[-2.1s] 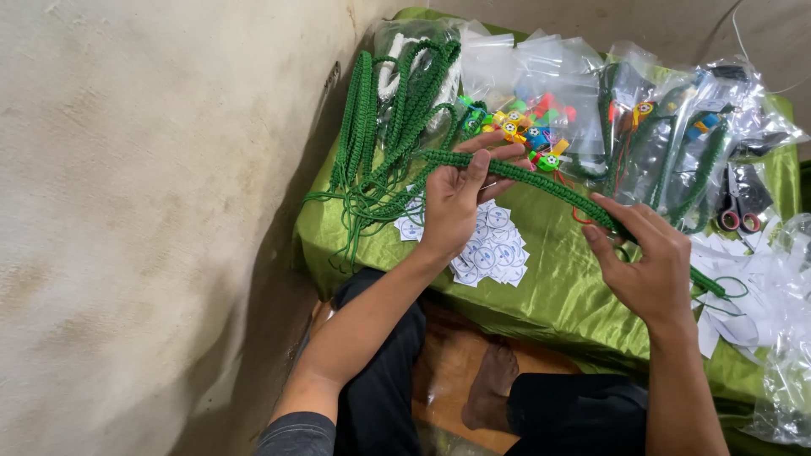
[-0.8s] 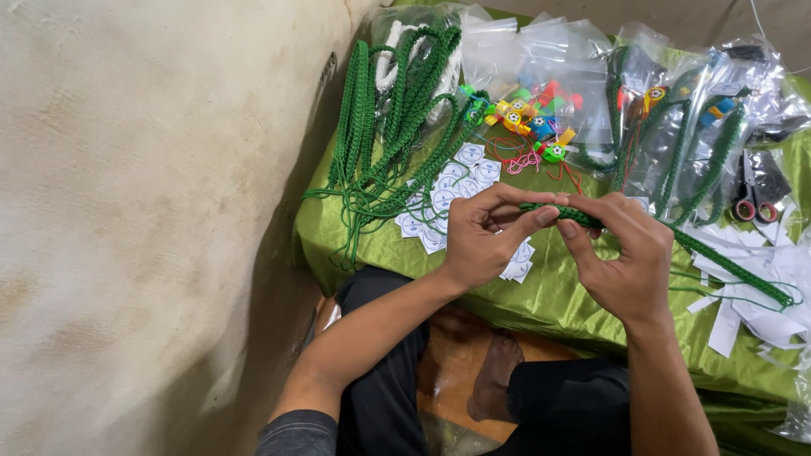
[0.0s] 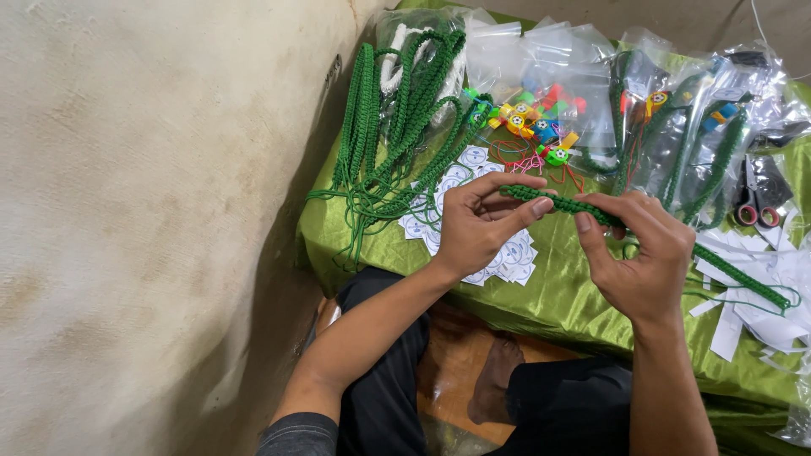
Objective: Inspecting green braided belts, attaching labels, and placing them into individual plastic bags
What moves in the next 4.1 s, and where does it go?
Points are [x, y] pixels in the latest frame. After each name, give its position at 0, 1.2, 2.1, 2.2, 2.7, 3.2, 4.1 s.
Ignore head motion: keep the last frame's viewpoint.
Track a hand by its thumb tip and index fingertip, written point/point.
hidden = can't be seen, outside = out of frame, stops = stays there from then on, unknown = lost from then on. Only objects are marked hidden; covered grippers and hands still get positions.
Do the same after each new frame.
green braided belt: [606, 218] [606, 211] [579, 207] [577, 205] [572, 200] [560, 183] [542, 193]
left hand: [541, 212]/[539, 185] [528, 198]/[530, 182] [541, 208]/[543, 189] [536, 204]/[538, 185] [529, 198]/[531, 187] [507, 176]/[507, 154] [523, 184]/[534, 175]
right hand: [582, 217]/[583, 201] [590, 218]/[590, 195] [580, 217]/[577, 194] [587, 217]/[583, 195] [593, 217]/[592, 199] [611, 213]/[611, 199] [590, 221]/[584, 203]

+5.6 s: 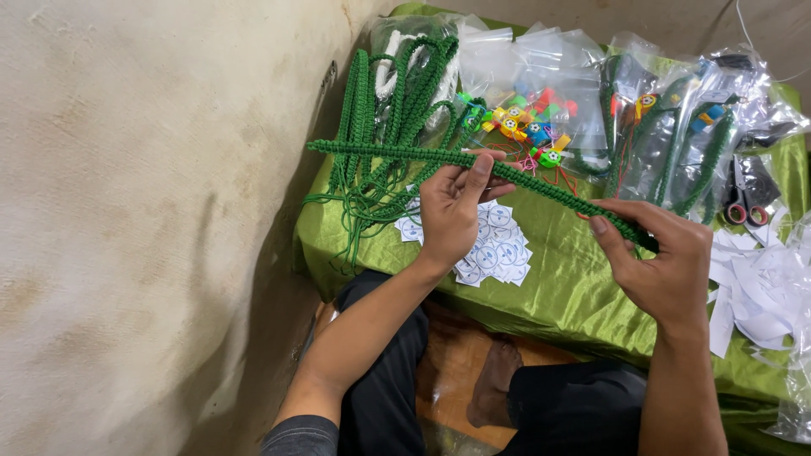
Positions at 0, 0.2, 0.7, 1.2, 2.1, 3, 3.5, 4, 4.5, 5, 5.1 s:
green braided belt: [504, 172] [503, 167] [495, 172] [470, 156] [459, 152] [461, 164] [461, 164] [463, 166] [460, 167] [470, 164] [485, 162]
left hand: [486, 165]/[502, 159] [479, 159]/[496, 152] [519, 184]/[521, 165] [491, 163]/[493, 145] [492, 165]/[469, 124] [519, 186]/[487, 127] [515, 182]/[485, 127] [513, 183]/[484, 125] [525, 195]/[495, 135] [488, 170]/[468, 126] [464, 157]/[451, 127]
right hand: [597, 225]/[598, 200] [604, 226]/[610, 202] [585, 228]/[587, 205] [606, 234]/[610, 217] [623, 234]/[622, 228] [611, 244]/[606, 236] [603, 244]/[602, 227] [606, 245]/[602, 243] [607, 236]/[603, 228] [645, 222]/[650, 206] [676, 214]/[681, 200]

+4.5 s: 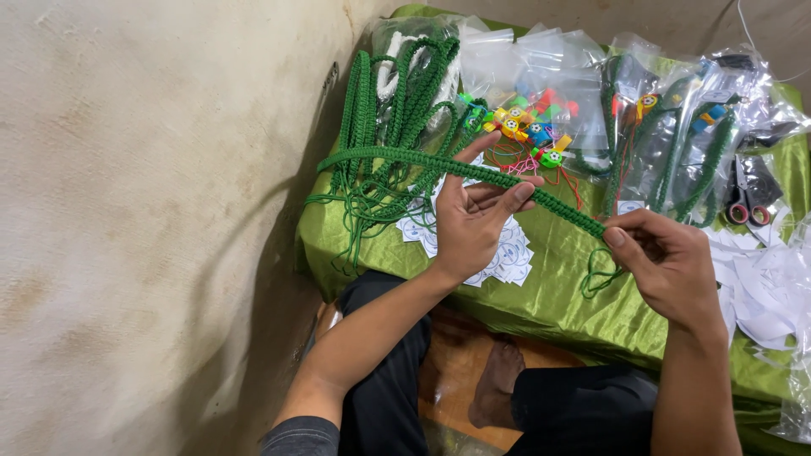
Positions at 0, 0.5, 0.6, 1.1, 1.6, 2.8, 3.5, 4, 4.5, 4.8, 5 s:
green braided belt: [461, 168] [471, 165] [486, 163] [512, 180] [569, 186] [610, 171] [606, 180] [612, 183] [585, 188] [574, 187] [568, 184]
left hand: [525, 195]/[496, 136] [488, 171]/[469, 128] [465, 158]/[452, 128] [502, 174]/[490, 162] [488, 165]/[478, 146] [477, 159]/[457, 129] [473, 159]/[444, 106] [502, 172]/[502, 142] [472, 156]/[469, 126] [446, 147]/[441, 118] [438, 143]/[433, 115]
right hand: [608, 237]/[603, 228] [645, 223]/[650, 207] [676, 214]/[681, 200] [653, 221]/[659, 204] [641, 218]/[646, 196] [666, 211]/[670, 195] [632, 208]/[643, 199] [599, 195]/[620, 173] [587, 203]/[592, 189] [616, 223]/[613, 208] [636, 229]/[629, 217]

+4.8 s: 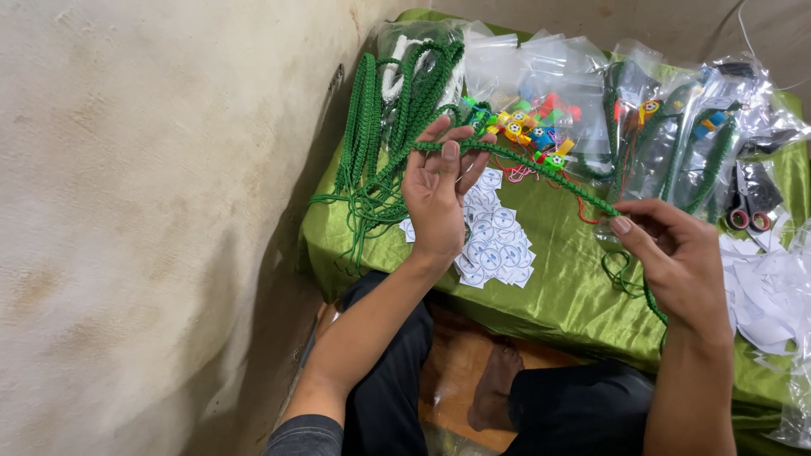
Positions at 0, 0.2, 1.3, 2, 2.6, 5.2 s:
green braided belt: [577, 190] [571, 187] [523, 200] [530, 192] [562, 203] [605, 203]
left hand: [451, 150]/[445, 121] [443, 145]/[437, 118] [424, 139]/[407, 116] [374, 129]/[363, 115] [387, 131]/[377, 116] [465, 161]/[472, 127]
right hand: [618, 227]/[615, 212] [638, 232]/[630, 220] [641, 271]/[631, 256] [727, 267]/[710, 244] outside/[800, 254] unknown

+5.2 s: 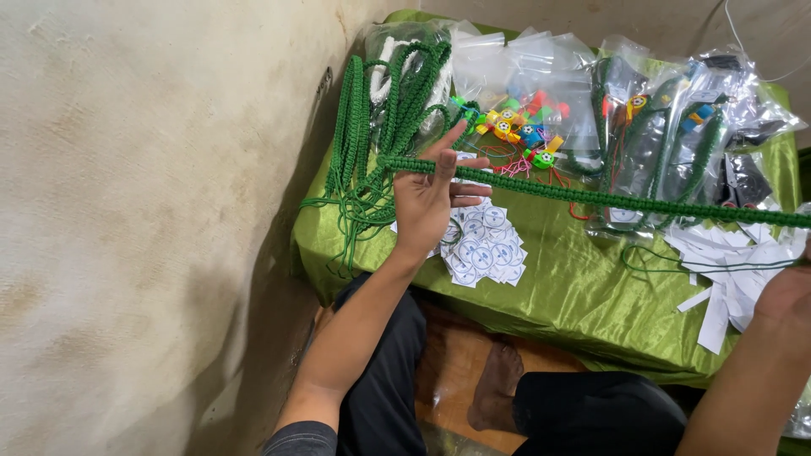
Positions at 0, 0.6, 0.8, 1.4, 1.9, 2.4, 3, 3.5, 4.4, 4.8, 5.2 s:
green braided belt: [596, 198] [614, 174] [604, 199] [605, 230] [606, 213] [631, 209] [635, 211] [632, 214] [604, 210] [585, 197] [579, 193]
left hand: [455, 158]/[462, 125] [488, 182]/[492, 171] [492, 185]/[493, 172] [504, 190]/[506, 181] [493, 187]/[496, 167] [483, 174]/[494, 162] [484, 181]/[493, 163] [482, 179]/[487, 161] [494, 180]/[497, 164] [460, 157]/[462, 142] [453, 151]/[457, 139]

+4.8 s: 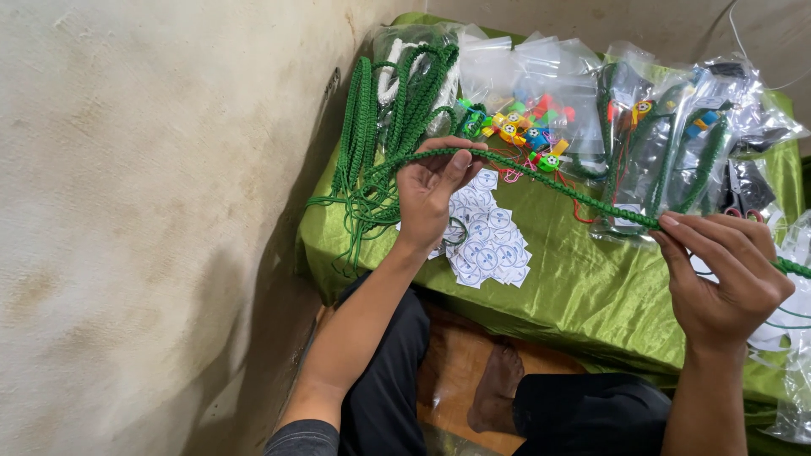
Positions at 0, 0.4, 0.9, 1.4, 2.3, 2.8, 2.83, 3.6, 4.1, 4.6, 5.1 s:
green braided belt: [589, 201] [582, 198] [579, 198] [569, 188] [565, 186] [555, 172] [555, 172] [559, 165] [553, 193] [525, 272] [507, 277]
left hand: [466, 161]/[468, 147] [459, 154]/[463, 143] [441, 148]/[442, 136] [410, 138]/[404, 113] [411, 138]/[404, 125] [387, 135]/[387, 135] [387, 135]/[387, 135] [388, 135]/[387, 126] [403, 138]/[396, 124] [483, 167]/[477, 146] [500, 180]/[492, 158]
right hand: [655, 225]/[667, 220] [655, 229]/[676, 222] [661, 231]/[682, 228] [688, 236]/[703, 239] [696, 244]/[716, 243] [722, 248]/[753, 247] [723, 248]/[754, 247] [733, 247]/[773, 249] [743, 241]/[776, 249] [664, 241]/[693, 242] [622, 241]/[646, 237]

